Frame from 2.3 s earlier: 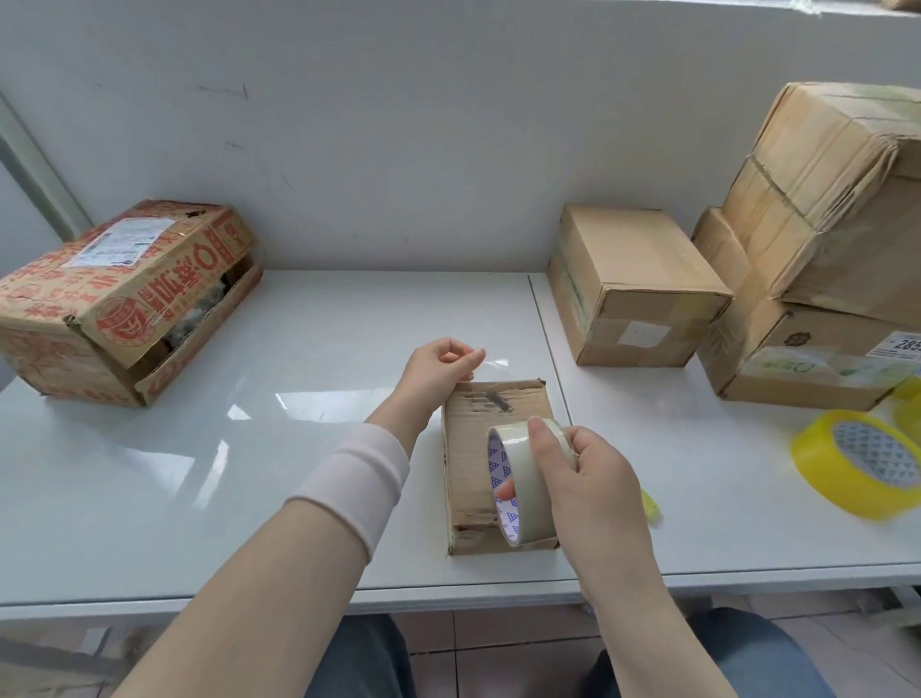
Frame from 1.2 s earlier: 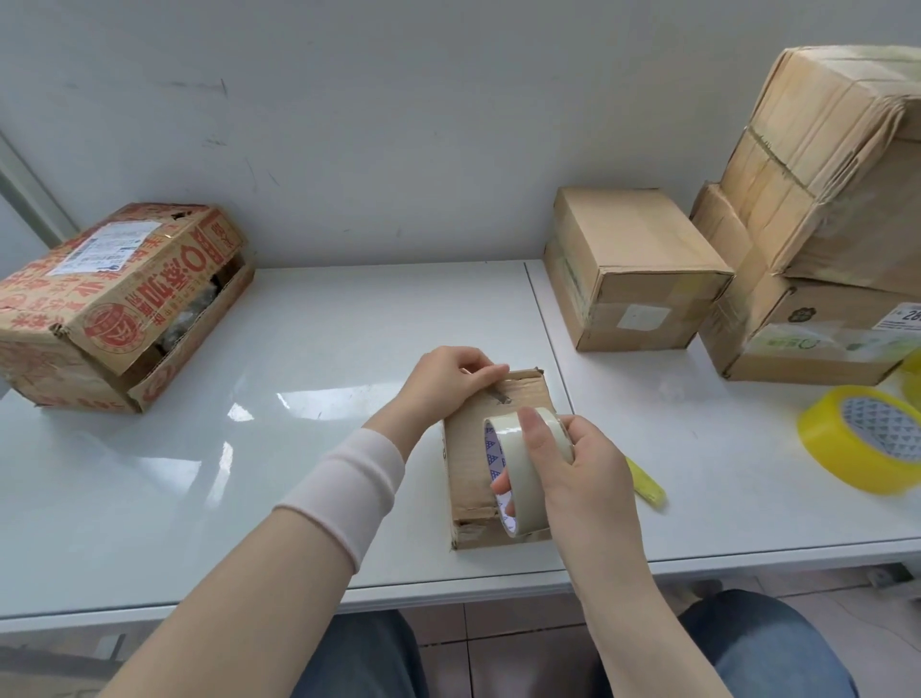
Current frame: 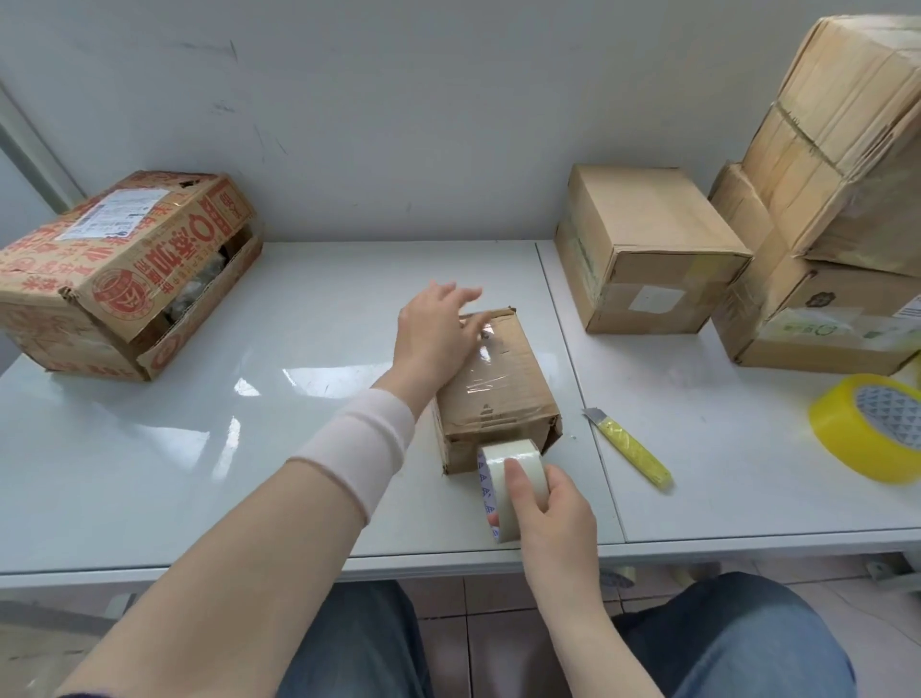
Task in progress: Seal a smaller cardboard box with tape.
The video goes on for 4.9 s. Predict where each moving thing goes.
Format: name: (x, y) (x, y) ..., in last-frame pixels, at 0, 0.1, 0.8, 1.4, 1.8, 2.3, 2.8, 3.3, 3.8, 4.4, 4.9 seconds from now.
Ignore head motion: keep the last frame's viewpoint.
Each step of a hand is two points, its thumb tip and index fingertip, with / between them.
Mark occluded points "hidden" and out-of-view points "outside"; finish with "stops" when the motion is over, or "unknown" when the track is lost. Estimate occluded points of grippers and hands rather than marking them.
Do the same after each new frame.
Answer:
small brown cardboard box: (497, 389) (492, 387) (477, 355) stops
clear tape roll: (512, 489) (508, 479) (507, 486) (506, 478) (506, 483) (505, 480) (510, 486) (471, 506) (340, 463) (294, 400) (296, 383)
yellow utility knife: (629, 448) (629, 448) (629, 448) (616, 433) (543, 405) (519, 400) (569, 409) (497, 409) (372, 381) (344, 393) (344, 393)
left hand: (486, 309)/(478, 295) (516, 342)/(514, 308) (482, 327)/(487, 313) (475, 415)/(482, 415) (480, 411)/(482, 414) (480, 411)/(485, 421) (477, 424)/(480, 438) (470, 422)/(467, 432) (344, 417)/(321, 383) (292, 375)/(288, 365) (461, 289)/(448, 289)
right hand: (508, 458)/(502, 476) (505, 449)/(496, 466) (502, 456)/(494, 476) (620, 440)/(635, 427) (536, 407)/(531, 397) (532, 411)/(522, 399) (571, 415)/(564, 407) (479, 432)/(484, 405) (363, 385)/(365, 377) (459, 345)/(451, 336) (480, 326)/(511, 313)

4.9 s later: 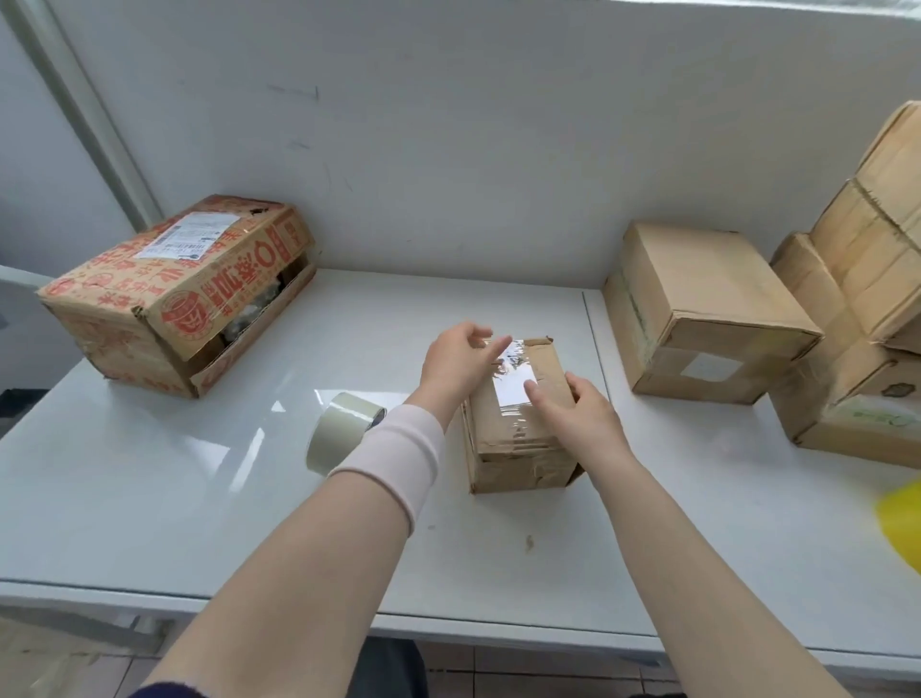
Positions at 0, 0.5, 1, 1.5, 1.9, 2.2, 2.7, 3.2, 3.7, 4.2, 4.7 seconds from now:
clear tape roll: (344, 435) (344, 435) (344, 435) (300, 484) (287, 516) (302, 525) (415, 494) (561, 485) (576, 531) (581, 496) (582, 524)
yellow utility knife: (383, 433) (383, 433) (383, 433) (383, 433) (337, 444) (356, 434) (464, 409) (587, 412) (656, 474) (669, 534) (669, 534)
left hand: (510, 339)/(495, 336) (515, 344)/(497, 347) (460, 327)/(453, 312) (308, 442)/(260, 404) (307, 479)/(301, 438) (335, 454)/(334, 452) (444, 428)/(435, 427) (575, 449)/(566, 460) (549, 457)/(539, 475) (548, 405)/(543, 421) (564, 409)/(549, 426)
right hand: (528, 380)/(558, 367) (530, 385)/(563, 371) (527, 378)/(560, 350) (354, 405)/(364, 387) (328, 465)/(324, 436) (348, 452)/(339, 434) (457, 410)/(457, 395) (586, 436)/(591, 414) (659, 467)/(660, 471) (552, 523)/(558, 488) (559, 521)/(582, 541)

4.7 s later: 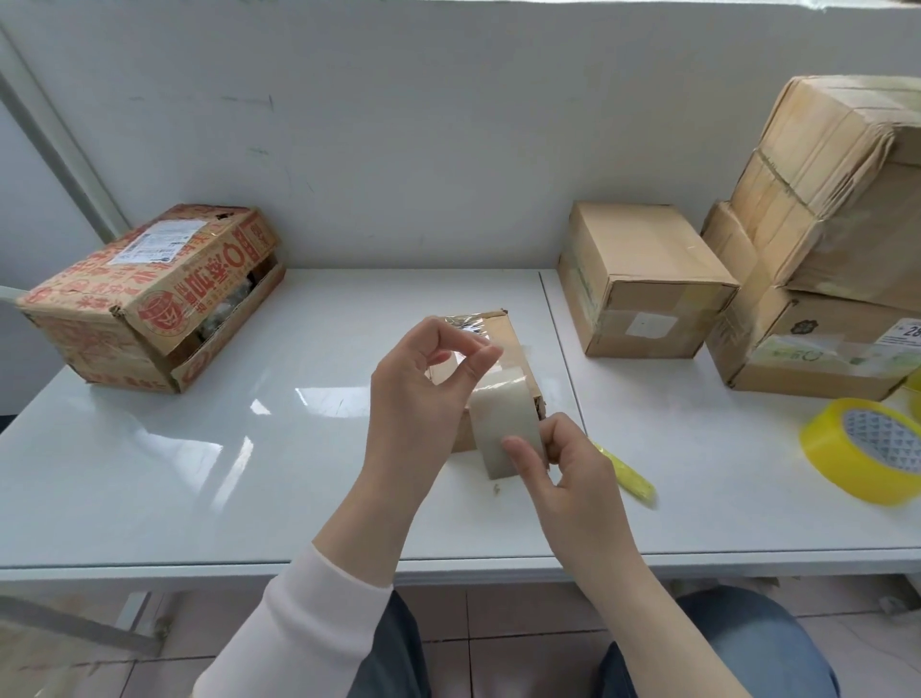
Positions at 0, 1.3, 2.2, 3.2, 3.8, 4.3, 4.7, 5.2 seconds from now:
small brown cardboard box: (492, 360) (492, 360) (492, 360) (469, 362) (485, 375) (479, 376) (473, 428) (469, 436)
clear tape roll: (505, 425) (500, 456) (493, 386) (491, 381) (511, 466) (503, 451) (478, 336) (486, 369)
left hand: (497, 348)/(483, 360) (473, 288)/(459, 299) (463, 306)/(454, 316) (470, 307)/(466, 322) (461, 295)/(460, 294) (458, 401)/(449, 352) (428, 321)/(437, 342) (439, 346)/(455, 358)
right hand: (500, 440)/(522, 458) (499, 435)/(487, 438) (475, 329)/(475, 367) (481, 394)/(479, 390) (501, 449)/(500, 456) (497, 423)/(494, 430) (476, 298)/(463, 318) (466, 372)/(472, 358)

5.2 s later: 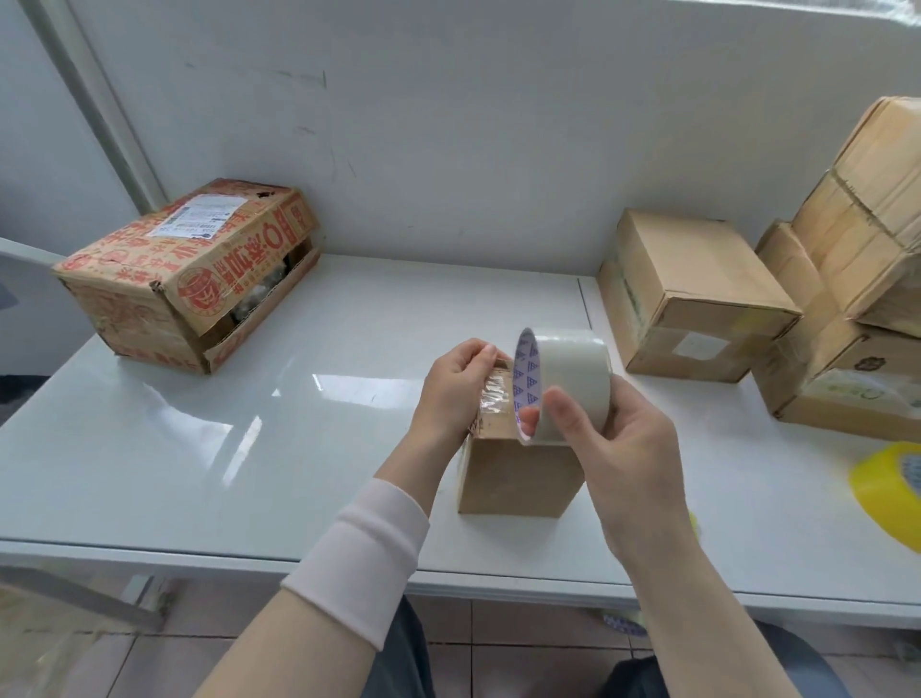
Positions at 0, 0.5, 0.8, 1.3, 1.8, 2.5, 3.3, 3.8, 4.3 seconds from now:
small brown cardboard box: (514, 449) (511, 448) (533, 428) (539, 438) (551, 426) (544, 419) (561, 402) (566, 417) (544, 393)
clear tape roll: (561, 387) (579, 427) (575, 538) (581, 431) (569, 352) (603, 427) (592, 499) (607, 367) (578, 316)
left hand: (488, 351)/(506, 366) (487, 350)/(508, 366) (487, 347)/(511, 363) (498, 346)/(515, 346) (512, 342)/(525, 354) (508, 339)/(529, 348) (540, 469)/(545, 403) (525, 361)/(529, 357) (513, 316)/(521, 332)
right hand: (546, 391)/(542, 373) (557, 471)/(552, 421) (557, 561)/(563, 513) (593, 415)/(560, 402) (568, 353)/(553, 354) (623, 404)/(594, 405) (596, 471)/(570, 469) (629, 322)/(578, 351) (575, 278)/(564, 298)

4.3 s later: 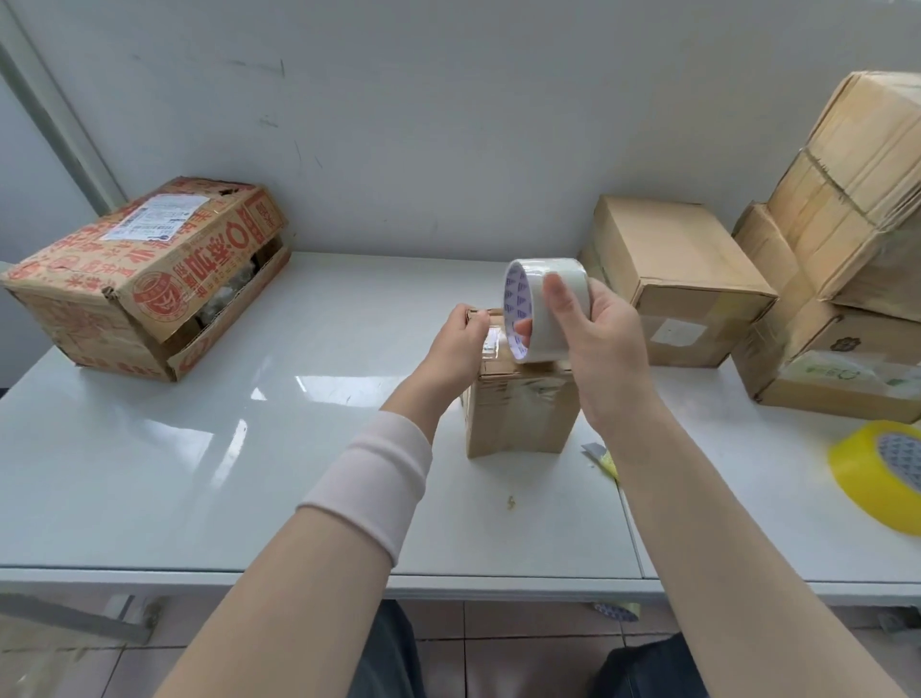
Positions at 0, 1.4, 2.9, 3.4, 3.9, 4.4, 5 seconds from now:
clear tape roll: (545, 309) (518, 333) (532, 478) (535, 517) stops
yellow utility knife: (603, 461) (603, 461) (603, 461) (603, 461) (627, 468) (548, 437) (541, 433)
left hand: (485, 310)/(494, 327) (459, 320)/(473, 318) (533, 372)/(538, 331) (478, 427)/(474, 438) (511, 442)/(510, 440) (506, 439)/(509, 448) (506, 438)/(513, 449)
right hand: (540, 271)/(532, 291) (511, 314)/(511, 326) (531, 470)/(522, 475) (574, 468)/(544, 496) (631, 463)/(636, 456) (563, 435)/(557, 424) (561, 429)/(552, 424)

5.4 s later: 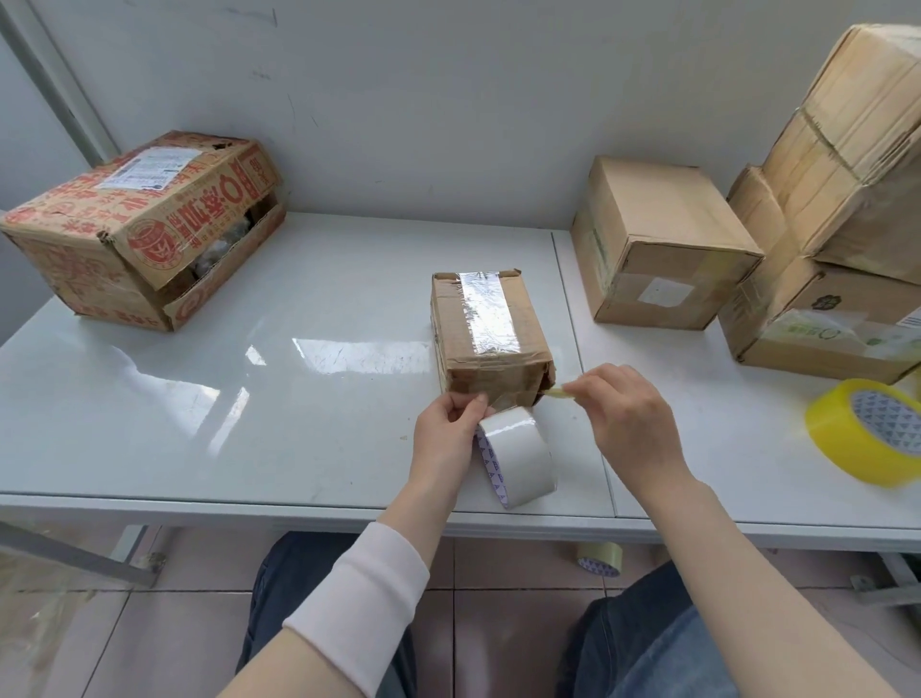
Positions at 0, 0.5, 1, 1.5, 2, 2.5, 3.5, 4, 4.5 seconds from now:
small brown cardboard box: (491, 337) (491, 337) (490, 338) (499, 352) (500, 332) (500, 332) (505, 375) (503, 368) (503, 358)
clear tape roll: (515, 456) (519, 414) (420, 368) (394, 405) (451, 361) (553, 382) (506, 308) (507, 306) (507, 297)
yellow utility knife: (561, 391) (597, 412) (636, 434) (636, 434) (636, 434) hidden hidden hidden hidden
left hand: (483, 393)/(486, 407) (493, 338)/(493, 344) (411, 310)/(420, 318) (379, 334)/(384, 342) (411, 269)/(414, 278) (520, 187)/(506, 207) (466, 288)/(469, 292) (479, 278)/(477, 297) (445, 274)/(449, 275)
right hand: (580, 401)/(573, 393) (565, 388)/(569, 365) (526, 333)/(520, 344) (484, 390)/(532, 338) (484, 383)/(480, 344) (532, 389)/(538, 407) (493, 247)/(508, 296) (493, 243)/(503, 290) (512, 275)/(502, 280)

